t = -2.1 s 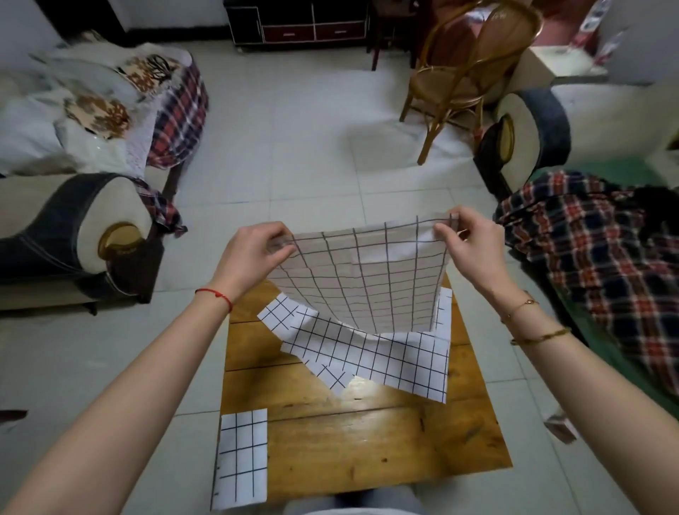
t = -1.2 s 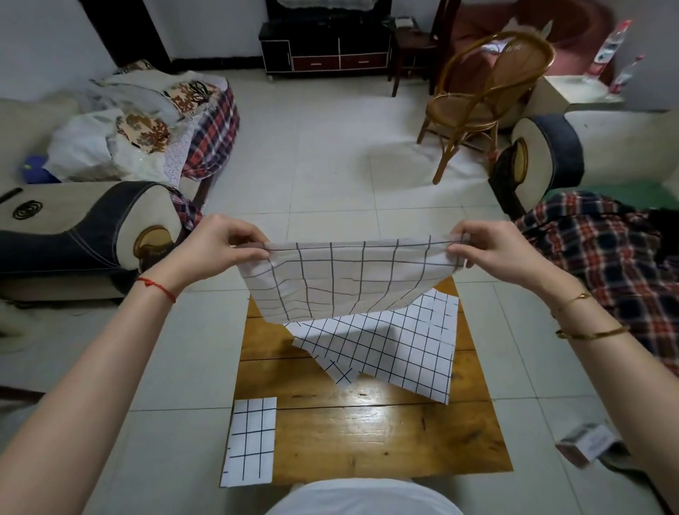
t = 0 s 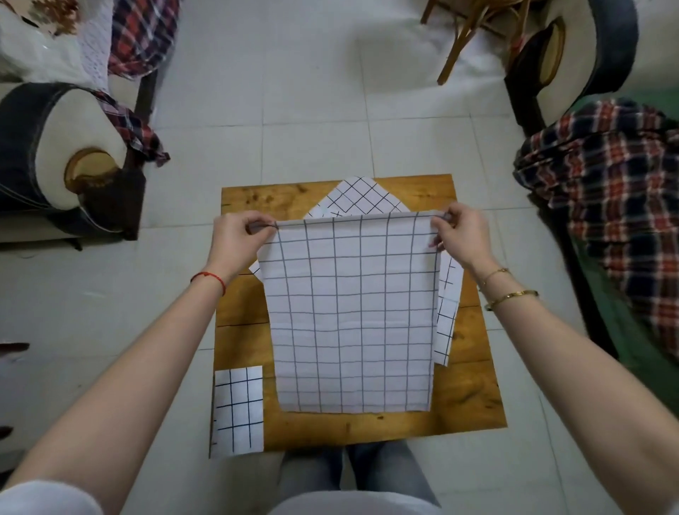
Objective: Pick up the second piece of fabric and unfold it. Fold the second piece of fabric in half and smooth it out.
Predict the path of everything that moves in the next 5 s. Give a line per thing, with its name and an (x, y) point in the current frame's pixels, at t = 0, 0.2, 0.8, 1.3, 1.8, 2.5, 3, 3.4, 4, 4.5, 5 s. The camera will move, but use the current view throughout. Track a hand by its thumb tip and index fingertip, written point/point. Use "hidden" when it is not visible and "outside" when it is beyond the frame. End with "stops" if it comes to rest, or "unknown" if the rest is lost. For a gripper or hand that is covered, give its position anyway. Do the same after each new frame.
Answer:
white grid-patterned cloth: (352, 316) (349, 315) (339, 306) (337, 317) (334, 312) (337, 310) stops
left hand: (272, 228)/(274, 222) (274, 236)/(276, 231) (275, 298)/(279, 294) (281, 352)/(293, 352) (268, 291)/(268, 288) (278, 270)/(278, 280) (285, 287)/(277, 290) (288, 292)/(288, 268) (292, 299)/(286, 275) (293, 301)/(287, 276) (288, 297)/(273, 293)
right hand: (437, 222)/(441, 227) (429, 232)/(428, 235) (421, 289)/(415, 287) (405, 335)/(398, 335) (389, 278)/(391, 275) (395, 265)/(397, 274) (392, 265)/(405, 261) (322, 286)/(320, 267) (323, 290)/(322, 272) (388, 278)/(397, 261) (363, 291)/(366, 266)

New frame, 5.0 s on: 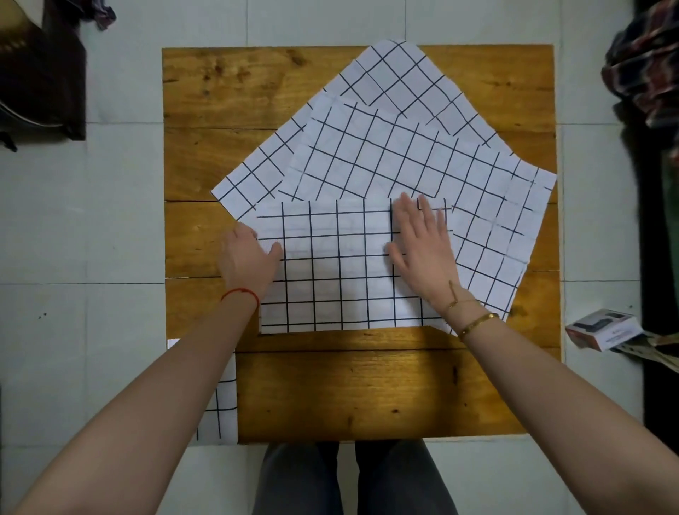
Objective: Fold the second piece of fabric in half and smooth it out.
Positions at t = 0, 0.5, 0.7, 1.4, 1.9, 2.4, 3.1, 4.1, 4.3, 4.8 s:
white grid-patterned cloth: (353, 265) (354, 265) (352, 266) (376, 273) (393, 273) (390, 266) (384, 268) stops
left hand: (275, 242)/(253, 234) (275, 251)/(259, 266) (278, 255)/(264, 263) (371, 248)/(353, 202) (373, 239)/(376, 221) (354, 204)/(365, 195) (352, 224)/(342, 206) (351, 254)/(350, 214) (353, 257)/(348, 215) (350, 257)/(341, 211)
right hand: (390, 241)/(400, 202) (358, 270)/(359, 227) (358, 269)/(359, 226) (368, 251)/(371, 228) (433, 237)/(441, 256) (428, 227)/(446, 240) (424, 227)/(428, 242) (428, 227)/(435, 239) (429, 227)/(439, 229) (361, 241)/(354, 209)

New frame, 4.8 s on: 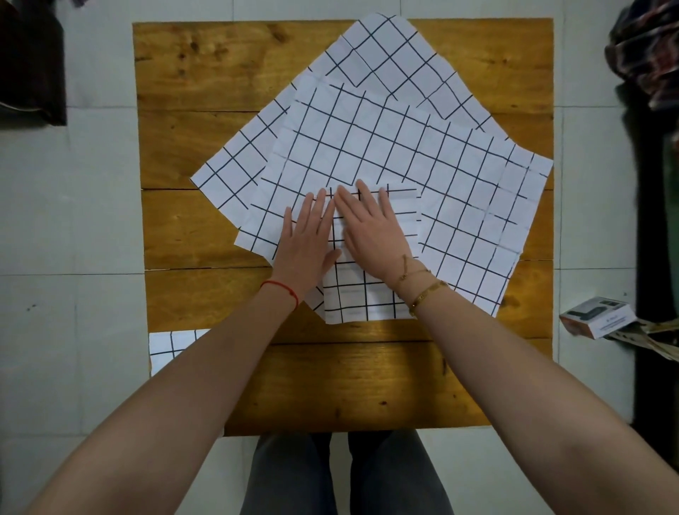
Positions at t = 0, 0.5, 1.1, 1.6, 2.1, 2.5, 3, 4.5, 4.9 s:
white grid-patterned cloth: (370, 255) (371, 255) (371, 256) (369, 255) (368, 256) (369, 254) (368, 253) (363, 280) (366, 281)
left hand: (338, 247)/(327, 199) (338, 247)/(328, 199) (333, 253)/(324, 206) (322, 339)/(324, 292) (322, 344)/(324, 312) (324, 285)/(329, 264) (318, 284)/(329, 256) (320, 289)/(318, 251) (322, 296)/(316, 253)
right hand: (348, 230)/(341, 196) (409, 221)/(417, 192) (353, 227)/(343, 194) (364, 232)/(343, 194) (362, 221)/(349, 189) (408, 198)/(404, 180) (405, 191)/(403, 187) (345, 287)/(338, 256) (349, 291)/(346, 257)

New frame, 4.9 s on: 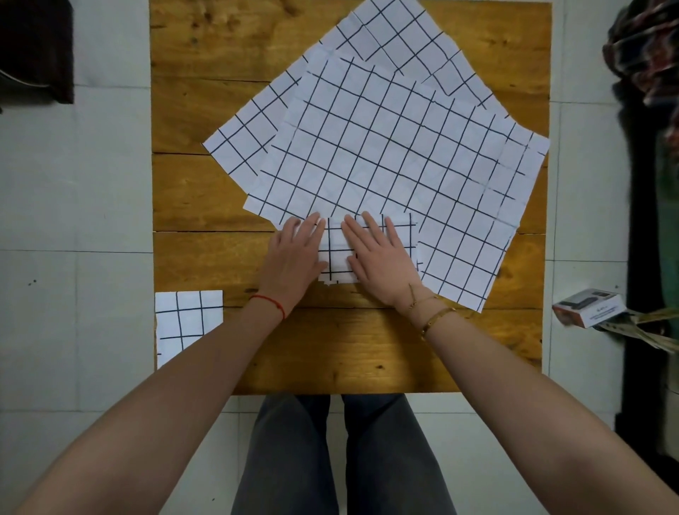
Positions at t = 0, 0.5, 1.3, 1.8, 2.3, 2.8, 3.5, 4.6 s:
left hand: (324, 261)/(319, 219) (336, 283)/(326, 230) (337, 280)/(335, 234) (344, 270)/(332, 240) (336, 271)/(332, 244) (331, 280)/(331, 240) (331, 306)/(330, 264) (332, 263)/(326, 261)
right hand: (350, 256)/(348, 224) (358, 254)/(353, 215) (356, 254)/(353, 216) (353, 254)/(350, 220) (410, 250)/(414, 218) (381, 263)/(385, 229) (405, 313)/(408, 277) (393, 223)/(390, 222)

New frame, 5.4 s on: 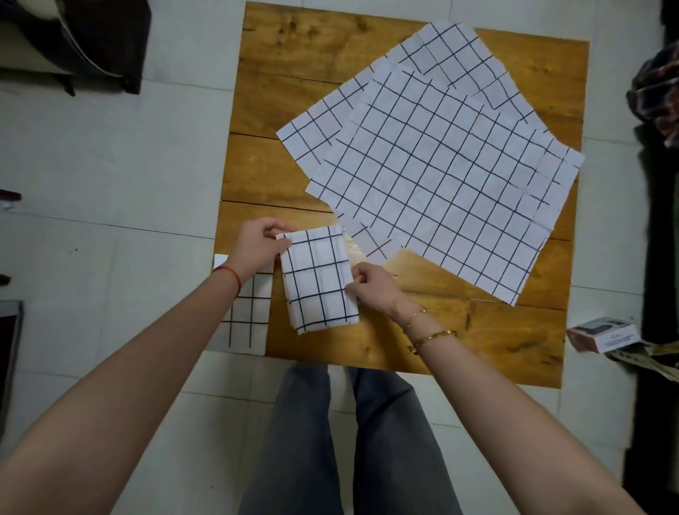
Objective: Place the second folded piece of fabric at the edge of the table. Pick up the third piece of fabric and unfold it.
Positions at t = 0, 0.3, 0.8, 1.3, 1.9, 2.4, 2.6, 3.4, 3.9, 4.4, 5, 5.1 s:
white grid-patterned cloth: (318, 278) (302, 293) (300, 306) (301, 308) stops
white grid-patterned cloth: (443, 181) (443, 181) (443, 181) (443, 181) (443, 181) (443, 181) (443, 181) (466, 188) (537, 165) (579, 147) (555, 96) (548, 96)
left hand: (289, 242)/(295, 230) (282, 249)/(294, 245) (277, 261)/(291, 257) (277, 266)/(290, 258) (314, 210)/(324, 192) (313, 187)/(323, 175) (312, 189)/(322, 175) (378, 168)/(378, 167) (486, 161)/(478, 153) (545, 40)/(524, 28) outside outside
right hand: (351, 288)/(353, 284) (328, 307)/(330, 308) (324, 314)/(329, 314) (324, 316)/(334, 317) (395, 245)/(402, 251) (355, 206)/(361, 194) (355, 211)/(360, 198) (405, 195)/(417, 181) (527, 148)/(526, 157) outside outside outside

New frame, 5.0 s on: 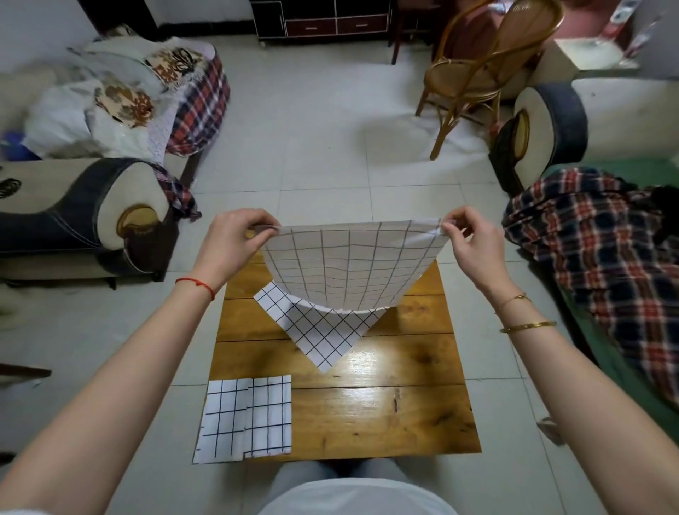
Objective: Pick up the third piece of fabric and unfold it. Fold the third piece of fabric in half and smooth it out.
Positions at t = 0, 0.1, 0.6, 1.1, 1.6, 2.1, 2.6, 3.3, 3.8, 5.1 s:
white grid-patterned cloth: (350, 265) (345, 266) (330, 281) (334, 287) (334, 305) (331, 305) (331, 310) (336, 336) (336, 342) (334, 329)
left hand: (275, 231)/(277, 226) (270, 234)/(270, 229) (235, 251)/(238, 242) (253, 225)/(256, 220) (268, 229)/(273, 226) (269, 239)/(274, 235) (269, 256)/(273, 253) (270, 329)/(275, 331) (289, 307)/(287, 313) (281, 297)/(276, 286)
right hand: (446, 225)/(444, 226) (447, 229)/(445, 229) (437, 237)/(435, 239) (418, 215)/(417, 216) (397, 225)/(396, 226) (395, 236)/(394, 238) (397, 254)/(395, 255) (397, 311)/(395, 313) (401, 297)/(391, 321) (384, 287)/(388, 291)

